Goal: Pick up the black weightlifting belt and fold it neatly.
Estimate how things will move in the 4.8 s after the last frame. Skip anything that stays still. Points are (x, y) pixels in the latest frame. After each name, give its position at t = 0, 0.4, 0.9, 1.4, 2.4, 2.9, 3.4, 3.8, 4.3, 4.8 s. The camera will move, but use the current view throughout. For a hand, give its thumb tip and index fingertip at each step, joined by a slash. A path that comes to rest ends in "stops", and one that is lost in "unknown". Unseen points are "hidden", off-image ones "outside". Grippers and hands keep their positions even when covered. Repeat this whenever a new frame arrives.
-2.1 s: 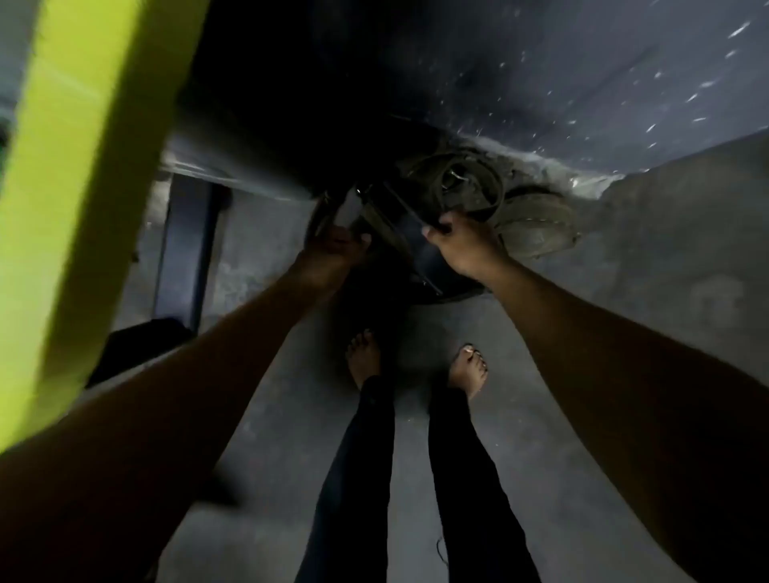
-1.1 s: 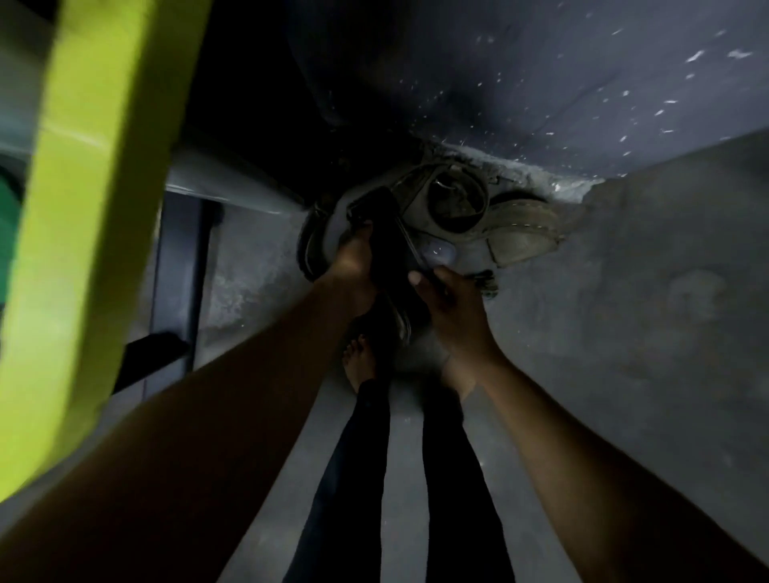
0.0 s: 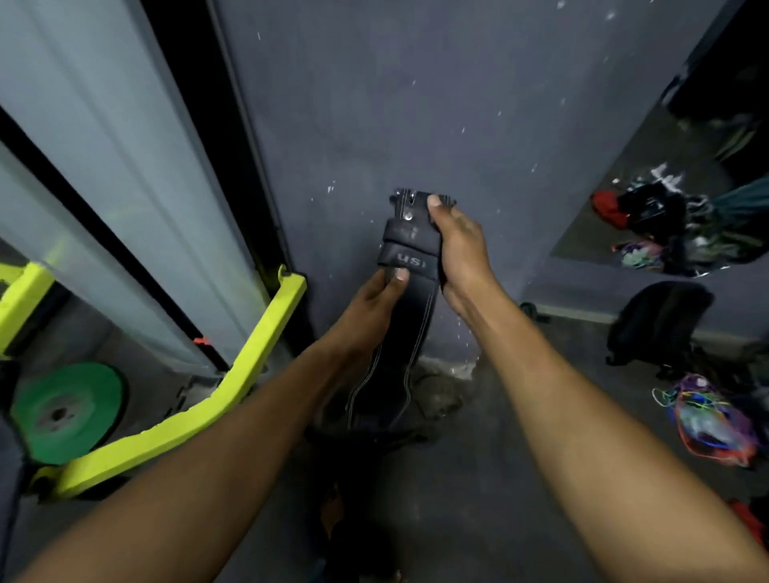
black leather weightlifting belt: (390, 361) (406, 384) (460, 310) (426, 243) (431, 240) (450, 222) (458, 174) (447, 98) (421, 44) (410, 77)
left hand: (405, 275)/(418, 263) (400, 159)/(406, 140) outside outside outside outside (467, 114)/(472, 111) outside (413, 121)/(419, 104) outside
right hand: (429, 202)/(414, 213) (473, 92)/(451, 101) outside (455, 113)/(454, 107) outside outside outside outside outside outside

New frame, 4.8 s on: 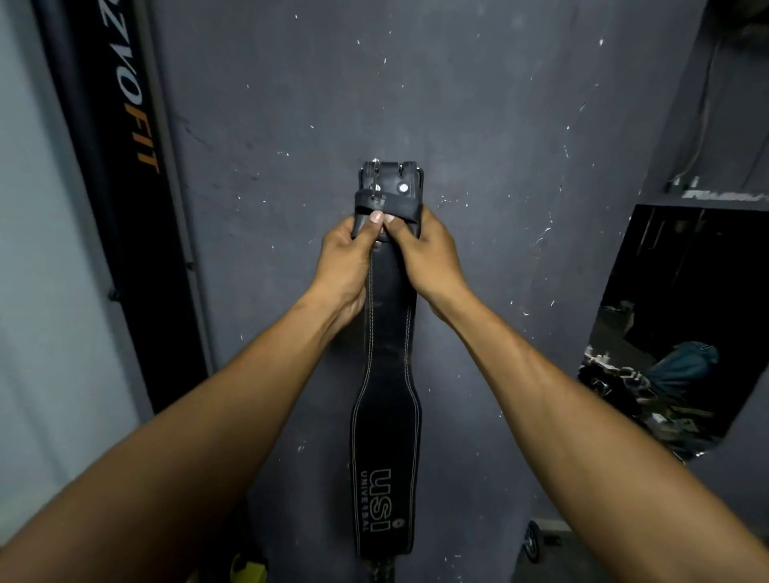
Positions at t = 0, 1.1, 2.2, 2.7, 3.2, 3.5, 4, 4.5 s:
black leather weightlifting belt: (387, 403) (365, 408) (361, 400) (357, 330) (346, 289) (329, 250) (293, 187) (295, 164)
left hand: (379, 222)/(391, 220) (353, 212)/(360, 212) (365, 208)/(376, 200) (334, 104)/(315, 70) (288, 64)/(276, 40) (279, 27)/(290, 26) outside outside
right hand: (384, 216)/(386, 206) (369, 401)/(363, 387) (392, 145)/(388, 159) (384, 79)/(387, 75) (327, 61)/(342, 44) (318, 2)/outside outside outside

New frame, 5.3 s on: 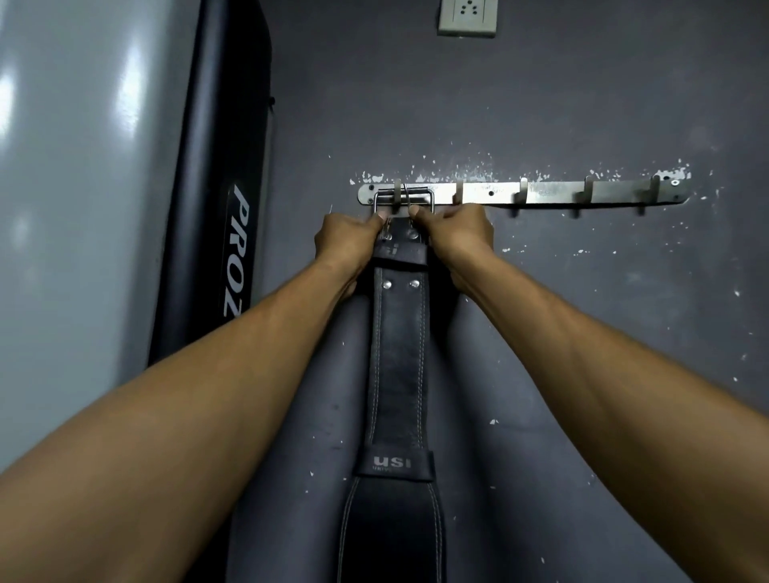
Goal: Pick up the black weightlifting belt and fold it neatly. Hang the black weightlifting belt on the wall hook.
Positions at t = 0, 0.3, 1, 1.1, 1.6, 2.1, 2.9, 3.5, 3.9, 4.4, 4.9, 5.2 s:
black leather weightlifting belt: (395, 457) (377, 481) outside stops
left hand: (386, 209)/(378, 239) (378, 249)/(381, 285) outside outside unknown
right hand: (409, 206)/(424, 232) (426, 263)/(434, 274) outside outside unknown

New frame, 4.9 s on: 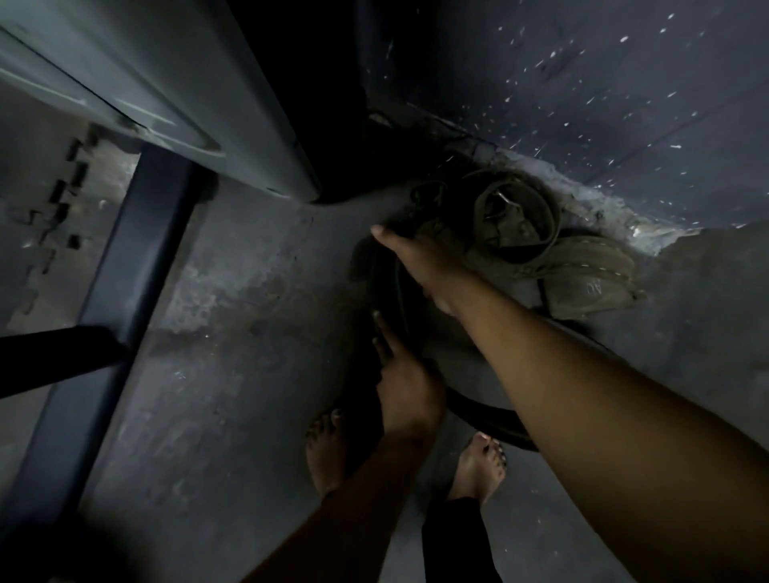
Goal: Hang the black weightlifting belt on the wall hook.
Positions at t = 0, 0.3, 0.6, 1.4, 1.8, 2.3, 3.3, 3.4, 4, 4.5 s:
black leather weightlifting belt: (427, 361) (440, 343) (453, 356) hidden hidden hidden hidden hidden hidden hidden
left hand: (422, 357)/(370, 313) (451, 363)/(421, 329) (397, 232)/(425, 260) unknown
right hand: (377, 232)/(382, 241) (410, 250)/(422, 243) (432, 299)/(424, 294) unknown

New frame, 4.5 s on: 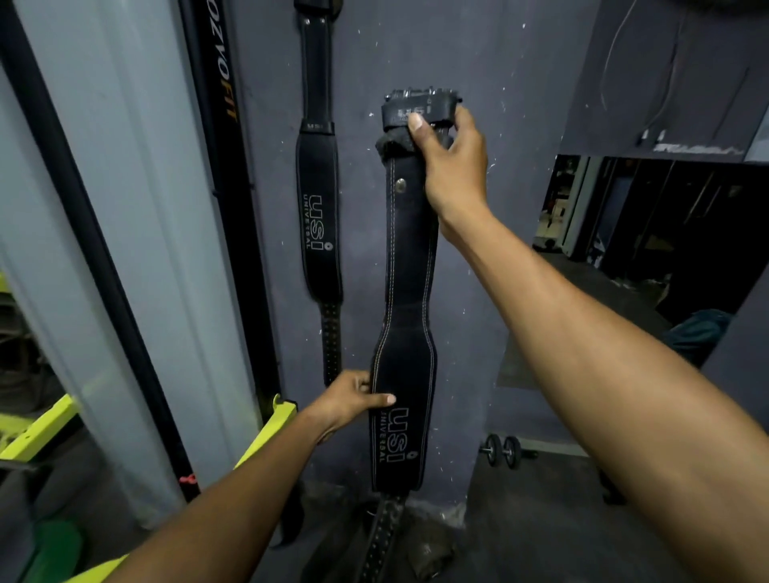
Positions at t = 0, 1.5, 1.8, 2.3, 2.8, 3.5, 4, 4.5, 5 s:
black leather weightlifting belt: (405, 337) (373, 376) (378, 366) (364, 343) (375, 370) (392, 313) (398, 249) (375, 225) (396, 169)
left hand: (394, 402)/(394, 391) (361, 191)/(373, 188) (357, 174)/(370, 172) (352, 142)/(364, 138) (375, 193)/(385, 186) (345, 92)/(331, 68) (365, 36)/(363, 41) outside/(349, 3) outside
right hand: (414, 119)/(421, 116) (378, 304)/(373, 318) (367, 277)/(358, 273) (368, 364)/(366, 352) (398, 152)/(382, 168) (366, 77)/(363, 92) (389, 36)/(403, 27) outside/(391, 17) outside

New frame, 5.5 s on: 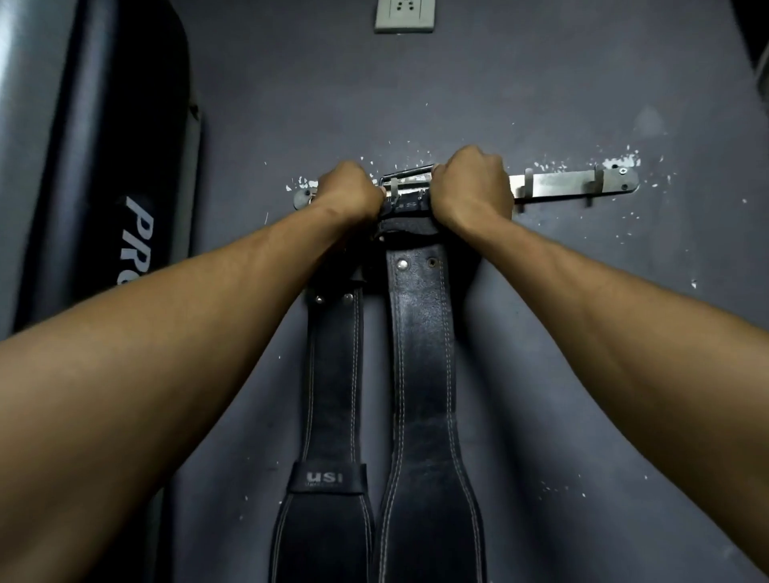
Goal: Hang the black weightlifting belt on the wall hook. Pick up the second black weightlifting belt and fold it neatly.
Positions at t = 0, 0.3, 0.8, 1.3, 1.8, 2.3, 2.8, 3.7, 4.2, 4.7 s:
black leather weightlifting belt: (427, 445) (427, 469) (407, 497) (391, 506) (391, 506) (391, 506) (391, 506) hidden hidden hidden
left hand: (379, 197)/(372, 207) (375, 216)/(370, 239) (412, 286)/(387, 240) outside/(392, 570) unknown
right hand: (454, 167)/(452, 179) (442, 188)/(448, 208) (461, 253)/(462, 283) (555, 530)/outside unknown

